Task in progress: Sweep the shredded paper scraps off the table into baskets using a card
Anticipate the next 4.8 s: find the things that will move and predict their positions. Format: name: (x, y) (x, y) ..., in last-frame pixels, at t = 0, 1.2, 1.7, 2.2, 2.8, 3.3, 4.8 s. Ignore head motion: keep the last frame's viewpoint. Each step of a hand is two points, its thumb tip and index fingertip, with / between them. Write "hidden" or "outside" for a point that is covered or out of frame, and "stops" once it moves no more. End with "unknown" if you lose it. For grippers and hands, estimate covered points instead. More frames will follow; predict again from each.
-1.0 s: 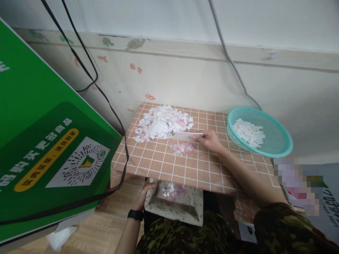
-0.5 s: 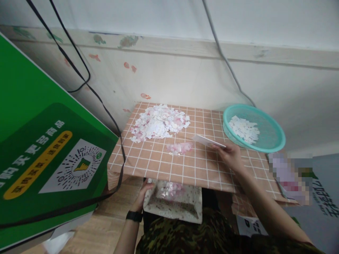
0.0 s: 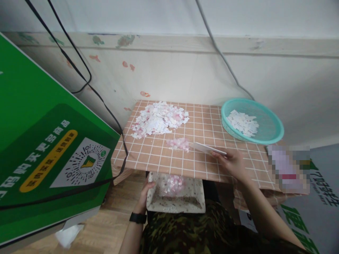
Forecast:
white card: (209, 150) (206, 153) (202, 150) (205, 154) (203, 154) (201, 160) (192, 151)
right hand: (214, 152)/(211, 151) (210, 158)/(208, 155) (208, 154)/(204, 151) (213, 158)/(210, 157) (208, 158)/(206, 157) (206, 163)/(204, 163) (196, 155)/(194, 154)

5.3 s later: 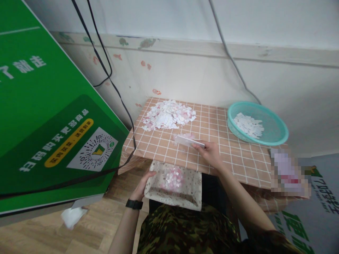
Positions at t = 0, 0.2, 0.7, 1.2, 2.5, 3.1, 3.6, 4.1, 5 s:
white card: (190, 142) (191, 141) (191, 145) (188, 147) (210, 142) (205, 148) (195, 153) (212, 136) (208, 146)
right hand: (196, 145)/(193, 144) (195, 142)/(193, 143) (196, 146)/(194, 145) (193, 147)/(191, 148) (215, 146)/(213, 146) (211, 150)/(211, 154) (201, 157)/(198, 158) (217, 139)/(216, 142) (213, 149)/(212, 152)

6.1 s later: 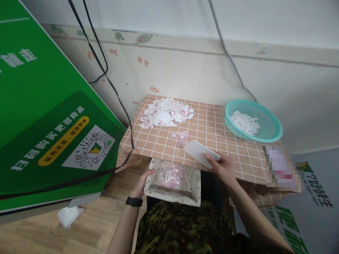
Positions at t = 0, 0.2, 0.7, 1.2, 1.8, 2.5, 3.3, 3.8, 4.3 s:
white card: (201, 153) (200, 150) (185, 159) (198, 147) (199, 141) (196, 142) (185, 139) (188, 145) (183, 159)
right hand: (206, 157)/(205, 161) (205, 152)/(204, 156) (192, 160)/(191, 162) (203, 148)/(204, 153) (205, 142)/(205, 146) (201, 144)/(201, 147) (192, 142)/(190, 143) (193, 147)/(194, 152) (190, 160)/(189, 163)

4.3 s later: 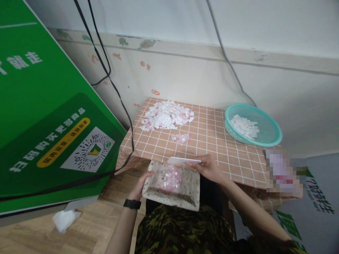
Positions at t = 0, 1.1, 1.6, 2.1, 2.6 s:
white card: (184, 162) (191, 146) (189, 150) (189, 154) (189, 157)
right hand: (190, 163)/(189, 167) (197, 146)/(198, 149) (194, 150)/(197, 155) unknown

